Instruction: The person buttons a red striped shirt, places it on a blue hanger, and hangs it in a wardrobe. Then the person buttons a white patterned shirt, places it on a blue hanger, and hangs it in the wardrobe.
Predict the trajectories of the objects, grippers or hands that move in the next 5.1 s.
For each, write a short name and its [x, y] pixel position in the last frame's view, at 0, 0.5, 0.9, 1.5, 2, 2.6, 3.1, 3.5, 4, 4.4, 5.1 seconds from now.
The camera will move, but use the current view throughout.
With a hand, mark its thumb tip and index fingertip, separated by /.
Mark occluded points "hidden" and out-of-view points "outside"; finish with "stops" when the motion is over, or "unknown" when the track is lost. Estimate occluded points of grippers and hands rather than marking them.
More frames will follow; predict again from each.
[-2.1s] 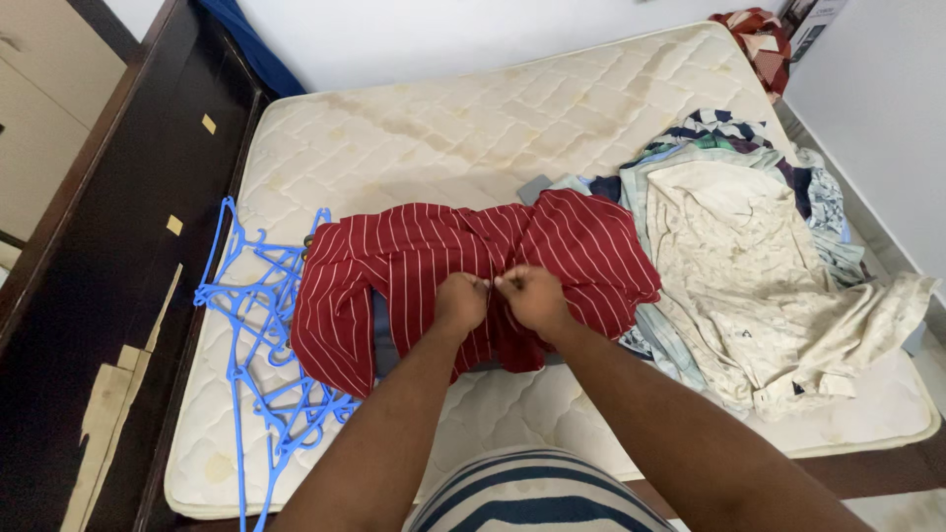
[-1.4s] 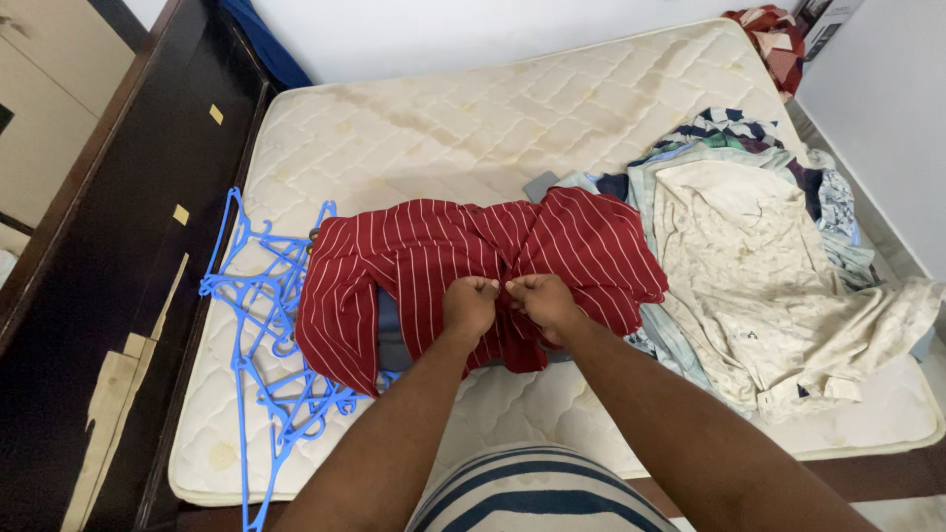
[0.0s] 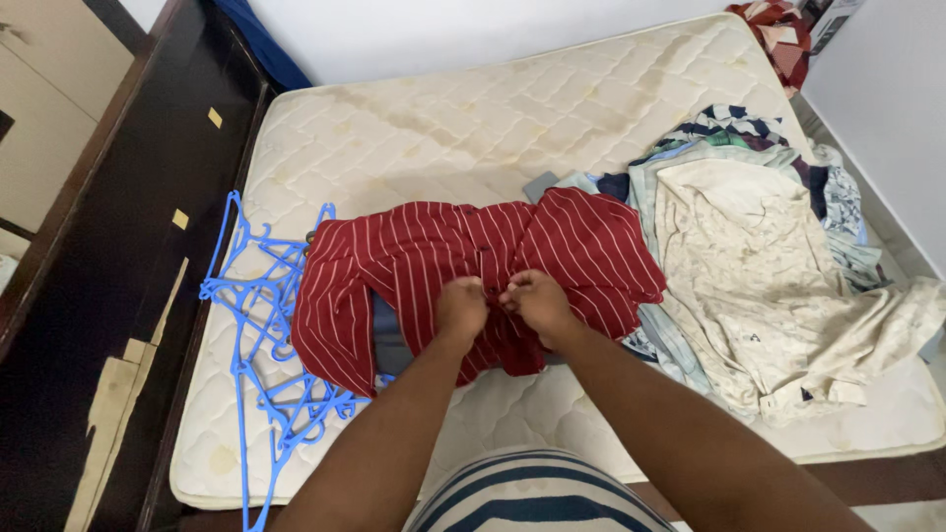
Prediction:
red striped shirt: [476, 275] [474, 278] [478, 264] [470, 262] [465, 260] [467, 259] [468, 258] [469, 257] [468, 257] [466, 276] [487, 304]
left hand: [478, 281]/[485, 300] [394, 287]/[383, 300] [403, 245]/[371, 233] [455, 294]/[445, 290] [489, 297]/[479, 291] [488, 288]/[489, 294] [488, 288]/[489, 294] [486, 288]/[491, 300] [487, 290]/[492, 300] [518, 353]/[504, 354] [494, 276]/[453, 265]
right hand: [511, 286]/[506, 283] [621, 277]/[633, 290] [592, 249]/[622, 226] [524, 274]/[531, 264] [496, 292]/[498, 287] [504, 287]/[499, 292] [502, 288]/[495, 289] [501, 295]/[496, 288] [500, 292]/[494, 291] [528, 278]/[497, 251] [478, 372]/[474, 367]

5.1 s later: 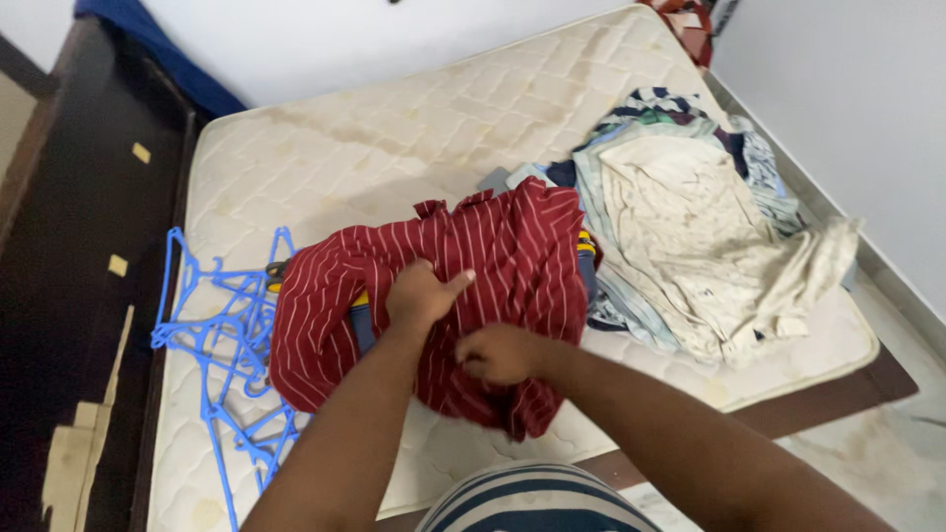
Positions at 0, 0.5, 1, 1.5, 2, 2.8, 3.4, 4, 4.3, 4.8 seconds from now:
red striped shirt: [466, 303] [461, 314] [456, 334] [447, 332] [449, 369] [504, 430] [452, 507] outside outside outside
blue plastic hanger: hidden [453, 215] [454, 237] [472, 226] [465, 281] [475, 348] [361, 458] outside outside outside
left hand: [469, 275]/[426, 270] [477, 348]/[467, 333] [455, 392]/[453, 370] [448, 377]/[433, 365] [441, 282]/[412, 264] [448, 380]/[431, 391] outside outside outside outside
right hand: [468, 371]/[463, 367] [489, 339]/[488, 325] [501, 310]/[515, 244] [537, 303]/[551, 256] [547, 347]/[548, 315] [490, 353]/[479, 323] [389, 436]/[379, 403] outside outside outside

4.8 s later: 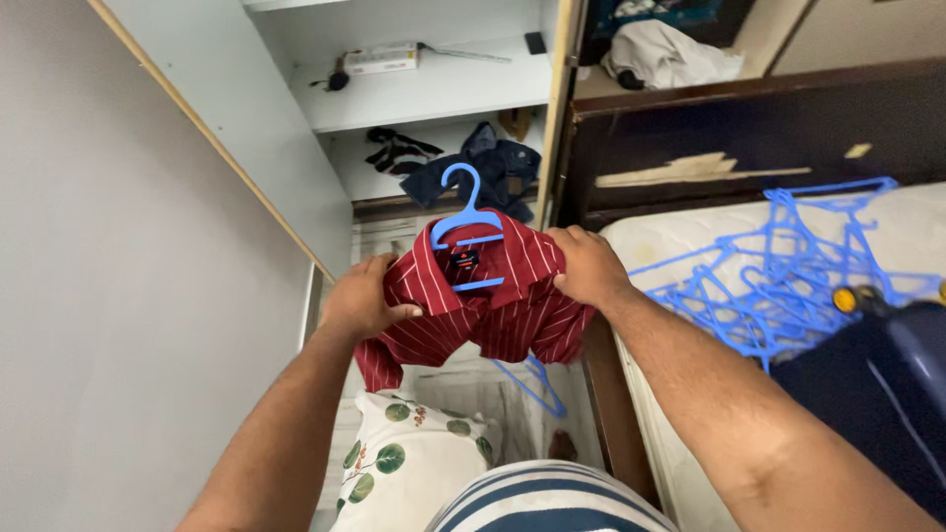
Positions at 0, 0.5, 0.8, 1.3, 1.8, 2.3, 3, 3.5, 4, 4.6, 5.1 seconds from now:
red striped shirt: [473, 313] [467, 267] [452, 233] [413, 203] [377, 167] [341, 91] outside outside outside outside outside
blue plastic hanger: [467, 223] [453, 170] [432, 141] [394, 111] [351, 63] outside outside outside outside outside outside
left hand: [412, 310]/[389, 257] [393, 255]/[380, 208] [380, 223]/[363, 177] [345, 184]/[330, 141] [311, 139]/[297, 103] [270, 64]/[259, 22] outside outside outside outside outside
right hand: [559, 278]/[549, 234] [537, 225]/[528, 180] [515, 198]/[506, 155] [473, 168]/[466, 128] [431, 120]/[423, 82] [395, 62]/[390, 20] outside outside outside outside outside

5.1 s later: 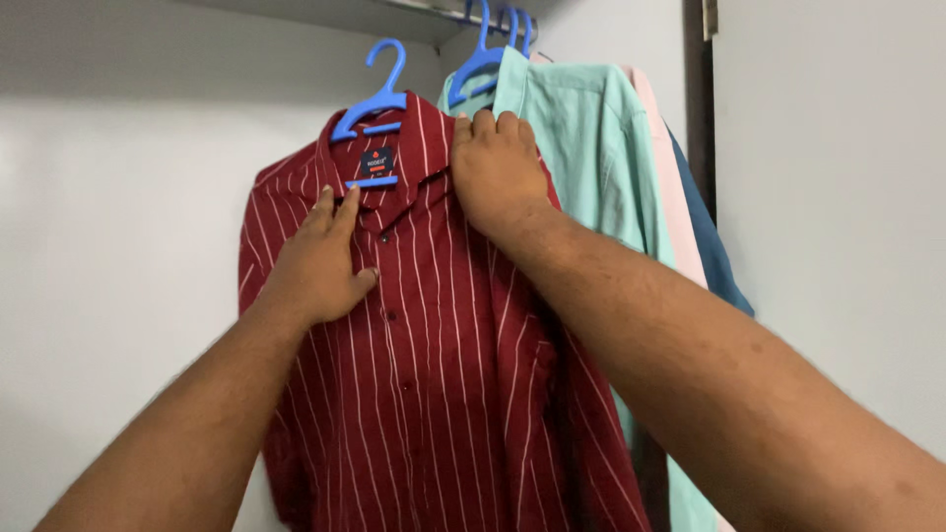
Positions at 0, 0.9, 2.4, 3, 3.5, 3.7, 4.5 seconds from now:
red striped shirt: [429, 332] [433, 277] [447, 282] [443, 304] stops
blue plastic hanger: [371, 106] [388, 51] [364, 48] [316, 97] [316, 97] [316, 97] hidden
left hand: [372, 277]/[350, 185] [383, 239]/[370, 148] [391, 240]/[393, 152] [422, 327]/[445, 248] [489, 434]/[519, 361] [490, 492]/[523, 413] outside
right hand: [474, 157]/[468, 122] [460, 96]/[463, 67] [469, 94]/[476, 55] [515, 301]/[526, 237] [587, 480]/[583, 397] outside/[577, 444] outside

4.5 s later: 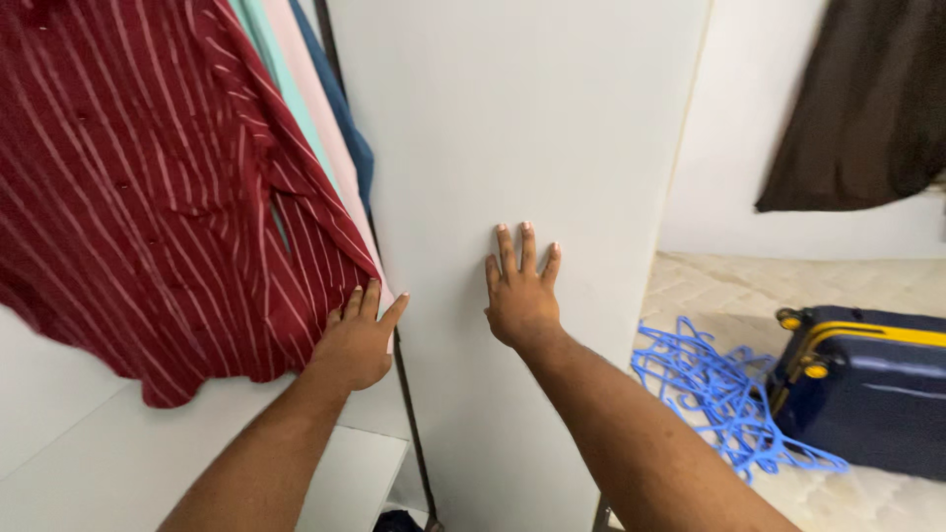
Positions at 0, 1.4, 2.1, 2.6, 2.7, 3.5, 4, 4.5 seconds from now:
left hand: [382, 354]/[402, 294] outside outside outside outside outside outside outside
right hand: [492, 309]/[493, 258] outside outside outside outside outside outside outside

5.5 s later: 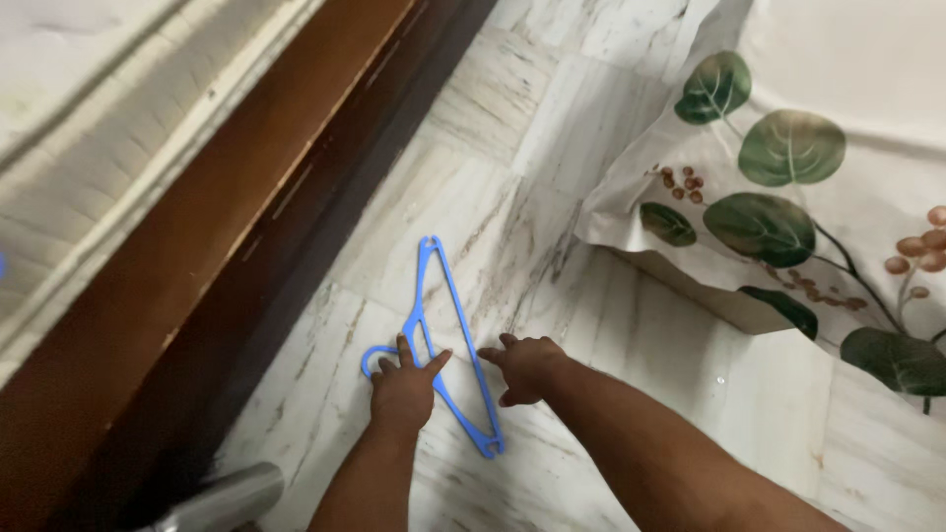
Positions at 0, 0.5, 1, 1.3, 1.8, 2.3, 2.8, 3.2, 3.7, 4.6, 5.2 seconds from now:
blue plastic hanger: [443, 343] [440, 340] [456, 304] [440, 273] hidden hidden hidden hidden hidden hidden hidden
left hand: [419, 390]/[447, 353] [436, 390]/[445, 381] [429, 349]/[436, 338] [347, 330]/[296, 266] unknown
right hand: [508, 409]/[481, 351] [502, 418]/[487, 357] [494, 315]/[484, 322] [483, 287]/[470, 316] unknown

